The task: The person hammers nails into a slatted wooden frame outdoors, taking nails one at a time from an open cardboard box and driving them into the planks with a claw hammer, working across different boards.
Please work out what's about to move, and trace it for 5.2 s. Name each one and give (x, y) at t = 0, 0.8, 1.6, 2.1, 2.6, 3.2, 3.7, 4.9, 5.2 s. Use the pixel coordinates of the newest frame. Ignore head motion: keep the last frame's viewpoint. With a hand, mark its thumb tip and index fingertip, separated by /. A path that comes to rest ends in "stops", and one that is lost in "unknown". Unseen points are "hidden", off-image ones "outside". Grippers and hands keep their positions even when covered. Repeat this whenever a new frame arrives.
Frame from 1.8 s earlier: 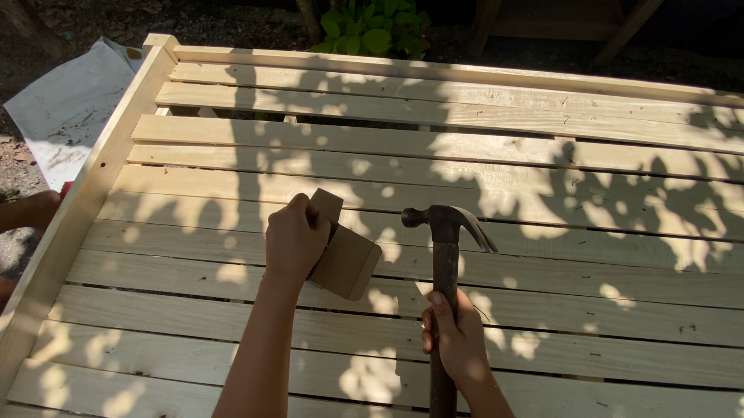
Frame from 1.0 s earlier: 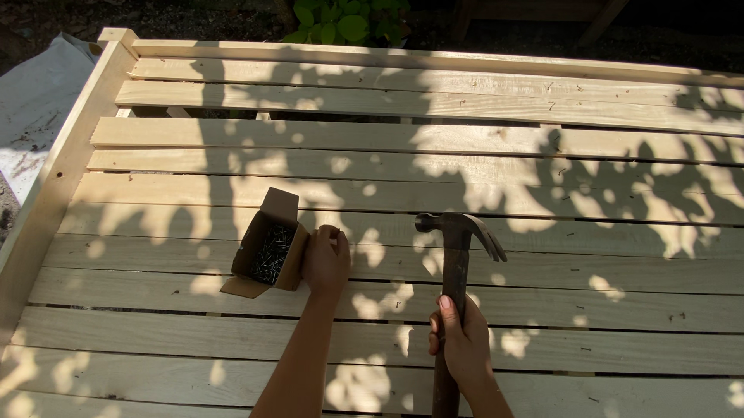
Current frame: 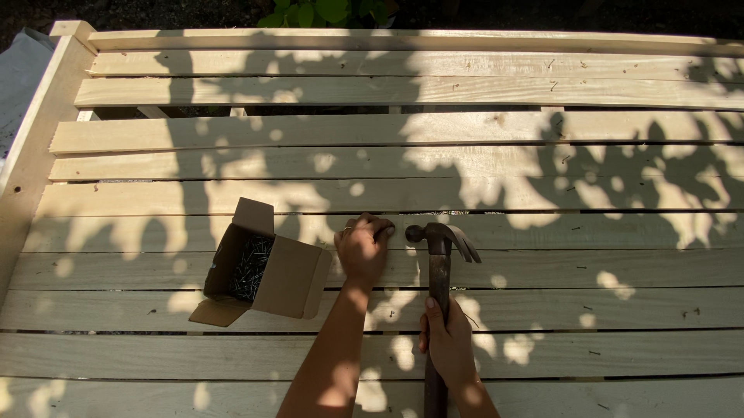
claw hammer: (439, 280) (433, 278) (427, 270) (434, 270) (429, 264) (434, 251) (366, 248) (440, 247) (441, 246)
small steel nail: hidden hidden hidden hidden hidden hidden hidden (399, 218) (381, 210)
left hand: (391, 229)/(390, 226) (391, 233)/(389, 229) (392, 234)/(392, 231) (387, 232)/(389, 229) (375, 234)/(379, 221) (380, 236)/(383, 219) (272, 234)/(280, 230) (398, 218)/(397, 217) (380, 206)/(381, 201)
right hand: (430, 297)/(424, 312) (423, 297)/(423, 313) (421, 290)/(434, 300) (426, 288)/(436, 301) (422, 285)/(433, 294) (429, 272)/(433, 289) (364, 275)/(365, 290) (431, 261)/(428, 280) (435, 258)/(427, 271)

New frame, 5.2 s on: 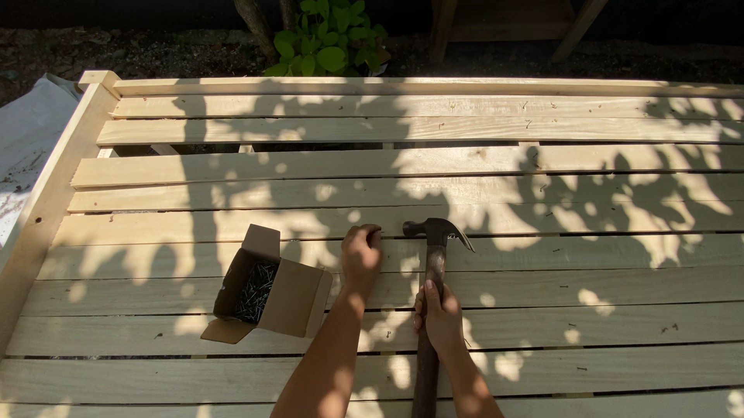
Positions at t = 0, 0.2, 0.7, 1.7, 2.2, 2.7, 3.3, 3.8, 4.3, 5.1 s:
claw hammer: (435, 269) (438, 274) (437, 277) (435, 278) (435, 277) (414, 254) (428, 248) (422, 243) (428, 248) (396, 258)
left hand: (376, 232)/(377, 228) (373, 225)/(374, 224) (379, 223)/(380, 222) (380, 224)/(376, 203) (381, 229)/(371, 201) (386, 228)/(371, 199) (381, 225)/(368, 199) (368, 246)/(367, 225) (369, 245)/(367, 224) (284, 251)/(293, 242)
right hand: (429, 281)/(422, 294) (432, 286)/(425, 300) (431, 288)/(422, 303) (429, 288)/(420, 303) (427, 289)/(419, 305) (409, 270)/(421, 280) (420, 266)/(429, 271) (417, 261)/(426, 267) (421, 269)/(430, 277) (376, 284)/(386, 297)

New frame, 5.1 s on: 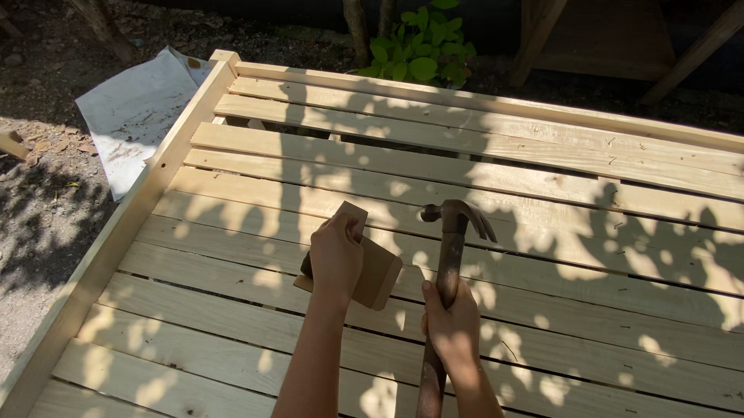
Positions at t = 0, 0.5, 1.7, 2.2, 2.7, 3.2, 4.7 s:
claw hammer: (450, 262) (445, 280) (544, 292) (557, 303) (577, 321) (524, 326) (462, 313)
open cardboard box of nails: (358, 262) (358, 262) (358, 262) (358, 262) (358, 262) (358, 262) (328, 243)
small steel nail: hidden hidden (500, 314) (510, 318) (521, 327) (439, 297) hidden
left hand: (347, 234)/(356, 228) (336, 247)/(339, 249) (490, 309)/(483, 320) (506, 313)/(489, 323) (520, 326)/(517, 320) (438, 282)/(439, 285) (301, 231)/(295, 230)
right hand: (426, 283)/(433, 298) (418, 306)/(421, 311) (507, 319)/(513, 316) (513, 326)/(521, 323) (527, 333)/(539, 331) (492, 337)/(499, 344) (436, 337)/(443, 340)

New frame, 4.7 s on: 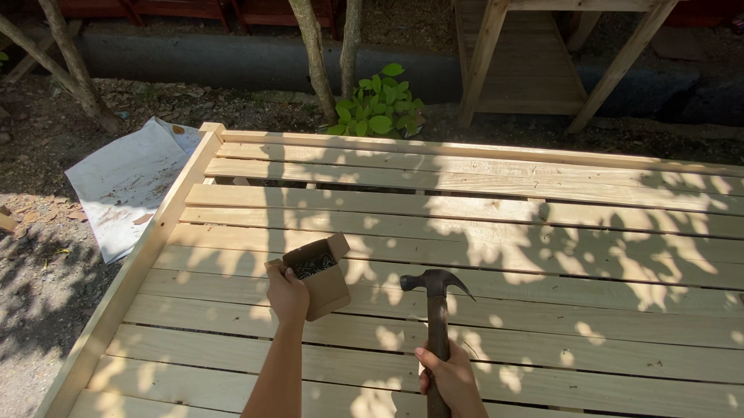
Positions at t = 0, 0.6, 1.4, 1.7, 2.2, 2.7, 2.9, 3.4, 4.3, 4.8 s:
claw hammer: (437, 325) (471, 316) (458, 308) (456, 311) (456, 314) (456, 314) (455, 314) (455, 316) (443, 267) (438, 269)
open cardboard box of nails: (314, 276) (312, 268) (304, 265) stops
left hand: (289, 269)/(284, 269) (301, 248)/(298, 246) (411, 235)/(411, 237) (408, 237)/(408, 237) (409, 238)/(408, 237) (410, 241)/(409, 240) (411, 243)/(411, 242) (412, 244)/(412, 244) (416, 246)/(416, 247) (406, 246)/(406, 233)
right hand: (417, 350)/(424, 352) (449, 336)/(452, 343) (442, 320)/(441, 327) (440, 326)/(439, 331) (438, 331)/(437, 335) (437, 331)/(436, 334) (437, 331)/(437, 333) (439, 334)/(436, 335) (436, 277)/(444, 286) (432, 278)/(441, 285)

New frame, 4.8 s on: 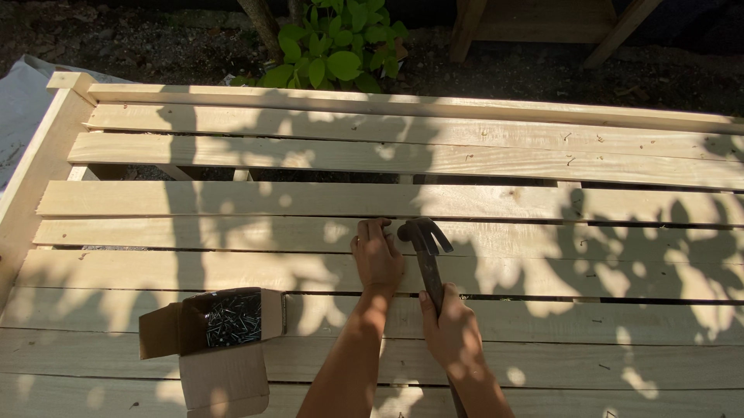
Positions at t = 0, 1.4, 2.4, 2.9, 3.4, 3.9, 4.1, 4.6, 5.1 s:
claw hammer: (431, 278) (392, 307) (432, 331) (453, 337) (451, 327) (445, 290) (446, 294) stops
small steel nail: hidden (246, 253) (362, 324) (402, 338) (348, 295) (377, 222) (391, 200) stops
left hand: (388, 240)/(387, 223) (241, 258)/(249, 246) (361, 329)/(353, 331) (400, 334)/(403, 326) (344, 296)/(350, 293) (377, 223)/(375, 222) (391, 204)/(390, 203) (393, 197)/(391, 195) (395, 198)/(393, 195)
right hand: (424, 292)/(435, 298) (380, 331)/(381, 345) (397, 352)/(408, 355) (418, 361)/(430, 359) (428, 342)/(434, 346) (427, 302)/(427, 309) (427, 308)/(429, 317) (425, 317)/(428, 323) (425, 318)/(428, 325)

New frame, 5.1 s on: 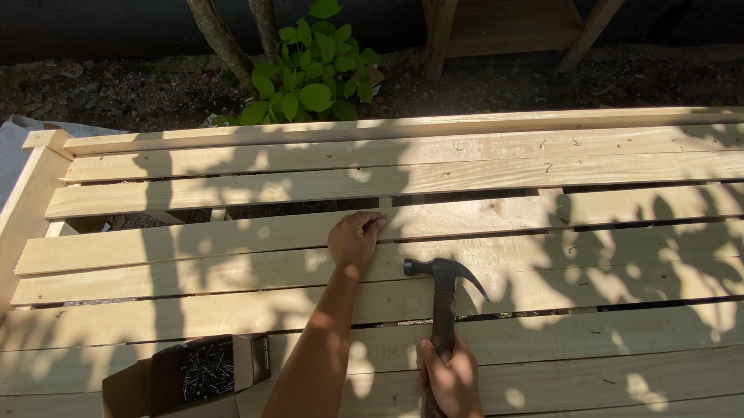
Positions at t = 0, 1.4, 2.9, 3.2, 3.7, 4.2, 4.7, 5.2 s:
claw hammer: (443, 319) (444, 321) (426, 252) (430, 253) (438, 275) (460, 336) (448, 309) (437, 341)
left hand: (382, 219)/(380, 217) (383, 221)/(381, 218) (378, 220)/(372, 205) (380, 222)/(372, 208) (383, 221)/(379, 209) (394, 223)/(388, 221) (412, 282)/(400, 251) (263, 286)/(266, 280)
right hand: (424, 341)/(428, 348) (425, 343)/(429, 350) (415, 269)/(428, 274) (421, 273)/(433, 275) (427, 293)/(436, 298) (445, 357)/(440, 368) (435, 316)/(433, 332) (415, 340)/(418, 343)

